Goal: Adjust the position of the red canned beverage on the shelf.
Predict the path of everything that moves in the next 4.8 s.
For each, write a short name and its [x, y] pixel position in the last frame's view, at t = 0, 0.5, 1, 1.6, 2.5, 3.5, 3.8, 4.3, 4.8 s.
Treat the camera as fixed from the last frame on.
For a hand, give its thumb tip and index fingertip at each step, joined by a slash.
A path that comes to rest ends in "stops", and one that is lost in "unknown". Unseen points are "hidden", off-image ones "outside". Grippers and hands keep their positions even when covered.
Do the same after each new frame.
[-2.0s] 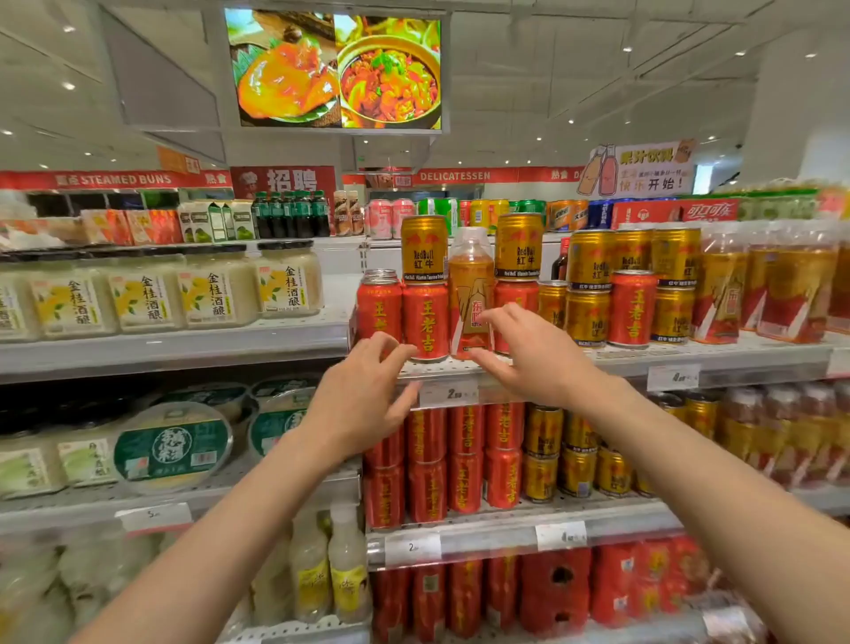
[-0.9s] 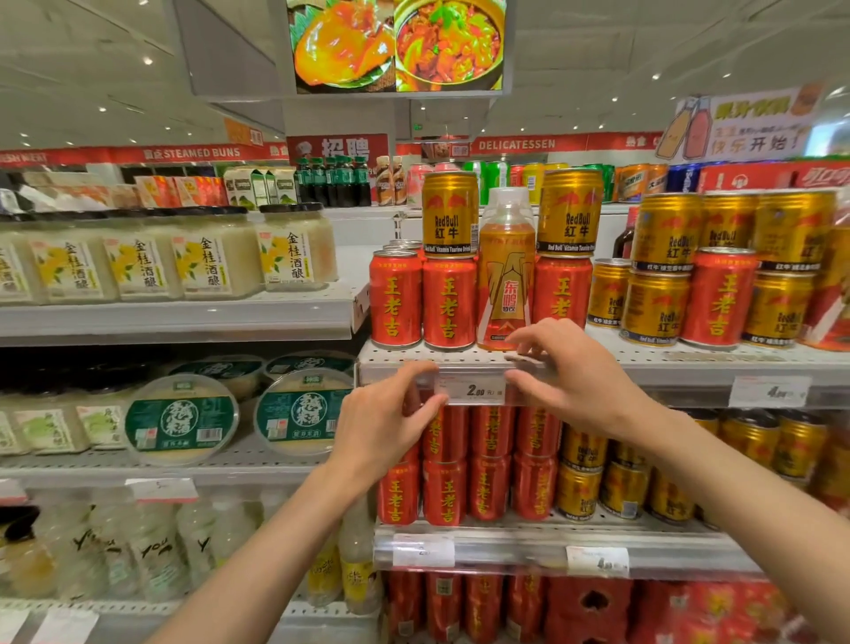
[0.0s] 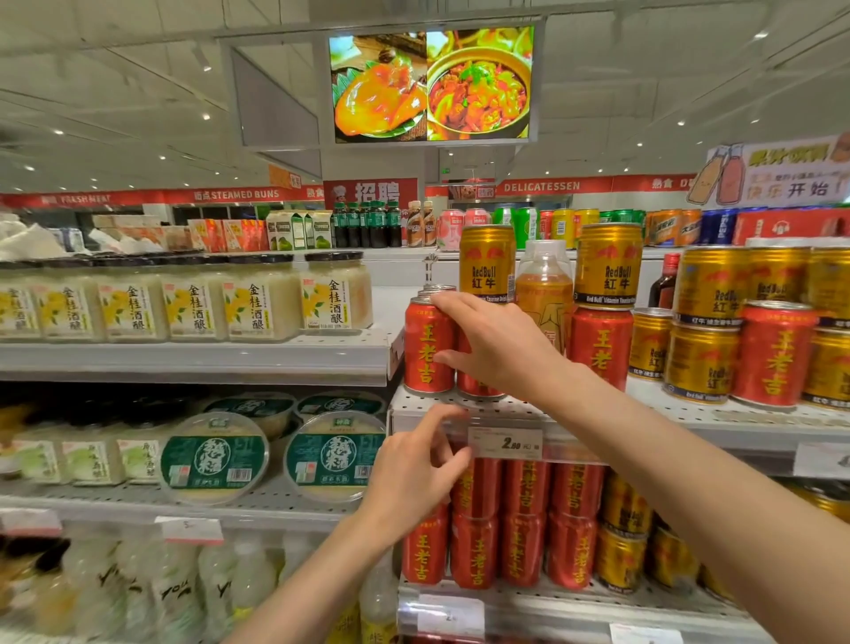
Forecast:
left hand: [473, 444]/[471, 408] [474, 446]/[470, 408] [482, 440]/[468, 418] [480, 442]/[469, 417] [481, 442]/[470, 414] [493, 442]/[483, 412] [494, 443]/[488, 413] stops
right hand: [434, 354]/[430, 290] [446, 350]/[439, 295] [476, 307]/[503, 235] [476, 283]/[491, 212] [496, 390]/[498, 318] [523, 377]/[574, 307] [536, 374]/[571, 310] [605, 285]/[657, 254] [597, 283]/[634, 260]

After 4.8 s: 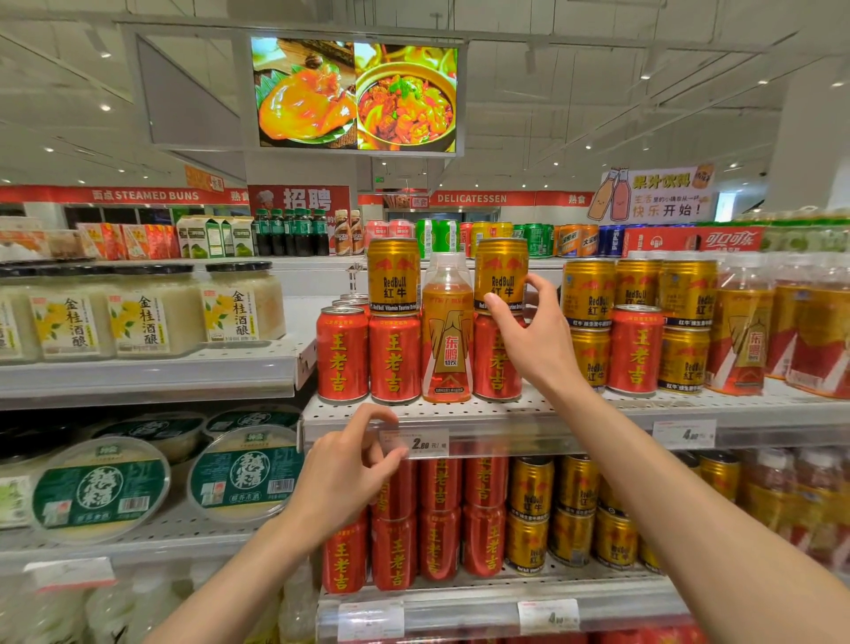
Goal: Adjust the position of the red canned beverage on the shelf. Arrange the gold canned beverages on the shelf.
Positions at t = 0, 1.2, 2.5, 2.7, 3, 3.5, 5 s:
left hand: [404, 447]/[396, 420] [401, 446]/[394, 414] [626, 521]/[616, 499] [635, 495]/[627, 473] [660, 456]/[654, 430] [675, 437]/[657, 428] [674, 424]/[653, 440]
right hand: [491, 292]/[524, 270] [506, 393]/[534, 341] [757, 540]/[739, 530] [765, 504]/[748, 494] [740, 443]/[729, 417] [707, 422]/[701, 406] [613, 298]/[617, 247]

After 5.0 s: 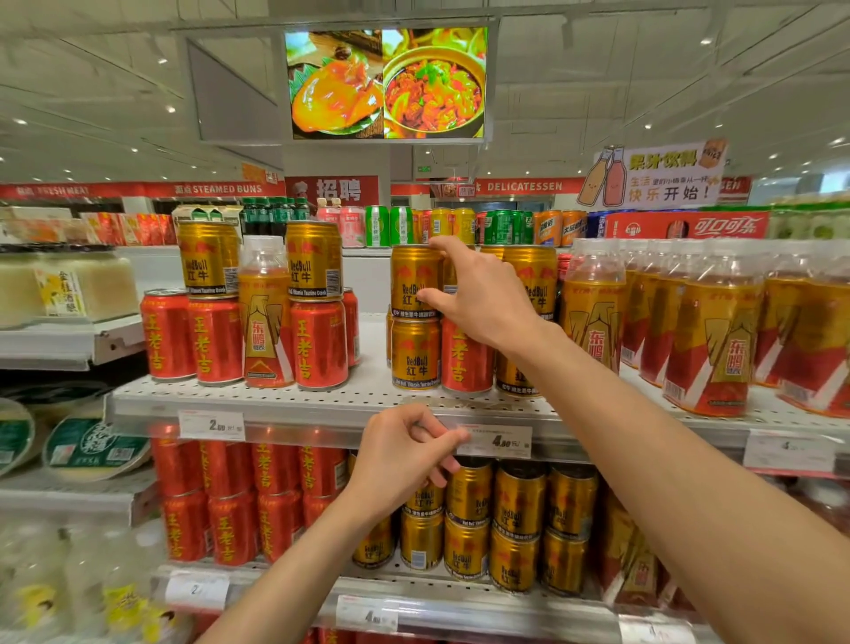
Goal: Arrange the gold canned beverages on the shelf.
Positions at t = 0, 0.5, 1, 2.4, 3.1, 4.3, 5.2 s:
left hand: [469, 428]/[449, 443] [468, 429]/[447, 444] [465, 430]/[446, 443] [468, 431]/[446, 446] [472, 429]/[446, 448] [471, 431]/[445, 450] [570, 593]/[549, 550]
right hand: [416, 287]/[432, 231] [426, 300]/[445, 239] [451, 371]/[463, 293] [518, 363]/[560, 291] [522, 383]/[555, 322] [566, 386]/[611, 303] [686, 638]/[681, 593]

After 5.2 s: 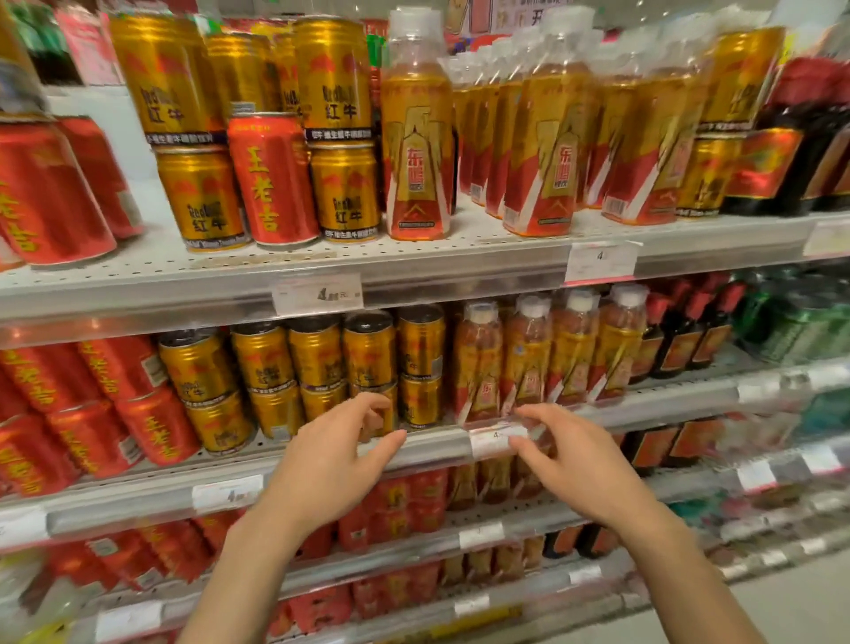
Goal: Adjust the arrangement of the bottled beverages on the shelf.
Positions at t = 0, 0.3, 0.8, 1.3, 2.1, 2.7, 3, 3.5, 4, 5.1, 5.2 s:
left hand: [408, 425]/[395, 394] [529, 403]/[507, 393] [614, 345]/[588, 335] [596, 245]/[577, 264] [588, 239]/[575, 276] [589, 237]/[575, 277] [590, 236]/[579, 275] [592, 236]/[581, 274] [590, 239]/[577, 277] stops
right hand: [510, 434]/[511, 401] [595, 414]/[581, 394] [682, 361]/[662, 341] [659, 239]/[645, 218] [633, 230]/[628, 233] [631, 153]/[623, 111] [572, 181]/[609, 42] [572, 180]/[614, 42] [676, 171]/[706, 113] [662, 187]/[700, 141] [682, 186]/[705, 151]

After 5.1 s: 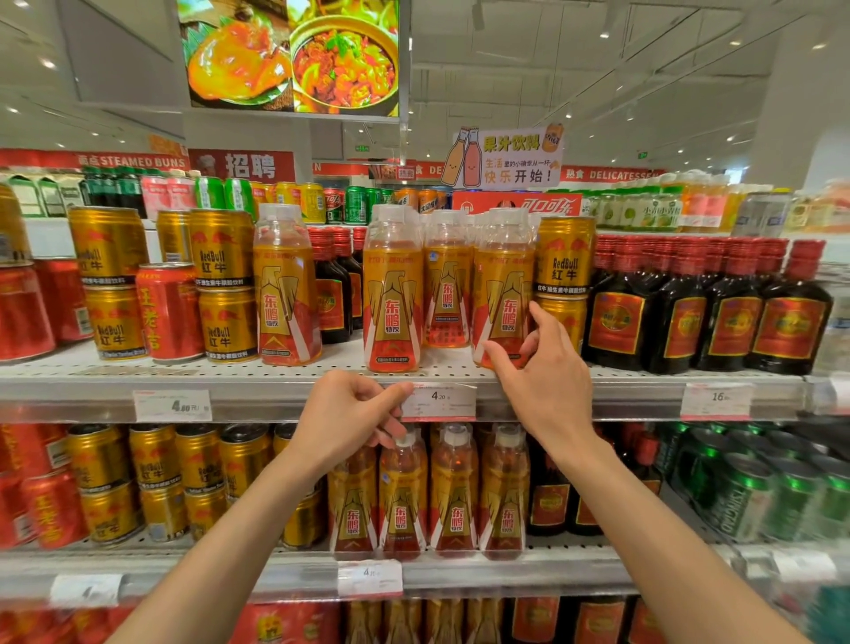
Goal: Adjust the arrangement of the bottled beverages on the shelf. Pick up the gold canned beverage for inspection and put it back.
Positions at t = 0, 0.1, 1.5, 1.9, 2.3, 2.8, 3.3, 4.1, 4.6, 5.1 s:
gold Red Bull can: [564, 255] [564, 255] [564, 255] [564, 255] [564, 255] [564, 255] [564, 255] [564, 255] [561, 256] [584, 248]
left hand: [413, 382]/[402, 417] [415, 382]/[404, 417] [411, 384]/[401, 419] [411, 383]/[401, 419] [409, 382]/[403, 418] [415, 431]/[414, 452] [434, 526]/[421, 512] [468, 376]/[465, 352] [469, 380]/[469, 374] [472, 374]/[468, 373]
right hand: [492, 338]/[535, 300] [508, 339]/[536, 310] [541, 352]/[591, 309] [541, 353]/[588, 311] [544, 351]/[589, 313] [534, 460]/[553, 413] [525, 541]/[518, 525] [563, 374]/[558, 371] [556, 251]/[578, 205] [571, 240]/[621, 214]

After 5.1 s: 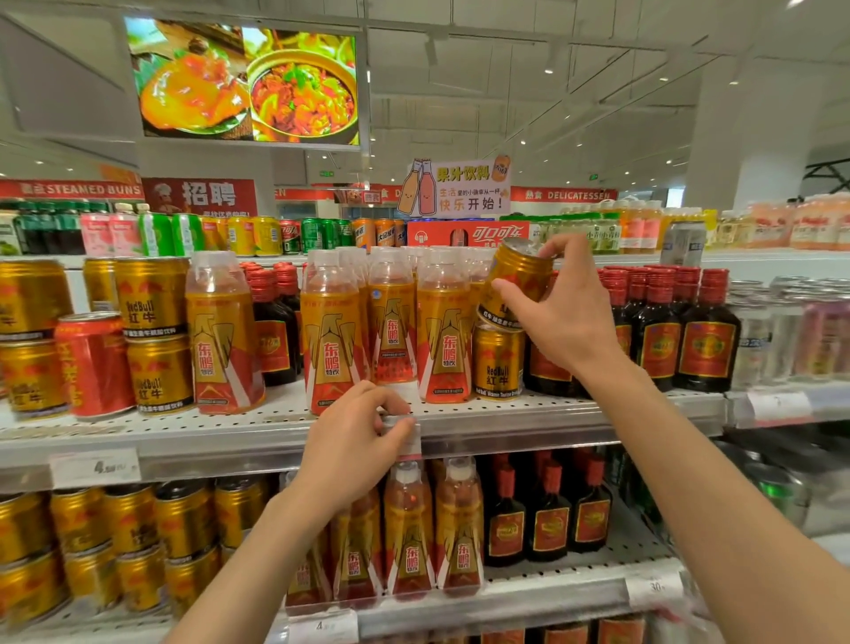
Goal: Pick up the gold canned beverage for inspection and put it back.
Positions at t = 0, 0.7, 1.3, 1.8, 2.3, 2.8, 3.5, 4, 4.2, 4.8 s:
gold Red Bull can: [514, 284] [431, 444] [191, 427] [113, 403] [154, 410] [126, 389] [155, 393] [194, 383] [207, 374] [219, 369]
amber Dongpeng drink bottle with clear cap: [223, 333] [223, 333] [223, 333] [223, 333] [223, 333] [223, 333] [222, 343] [255, 351] stops
left hand: [413, 413]/[410, 411] [415, 472]/[405, 424] [128, 465]/[140, 417] [57, 439]/[72, 385] [131, 446]/[141, 377] [109, 420]/[84, 368] [135, 419]/[121, 367] [190, 415]/[146, 327] [198, 405]/[173, 319] [209, 393]/[185, 318]
right hand: [499, 279]/[543, 253] [439, 422]/[468, 419] [166, 398]/[214, 405] [75, 358]/[124, 376] [108, 361]/[162, 374] [167, 357]/[244, 309] [164, 368]/[261, 310] [196, 379]/[297, 318] stops

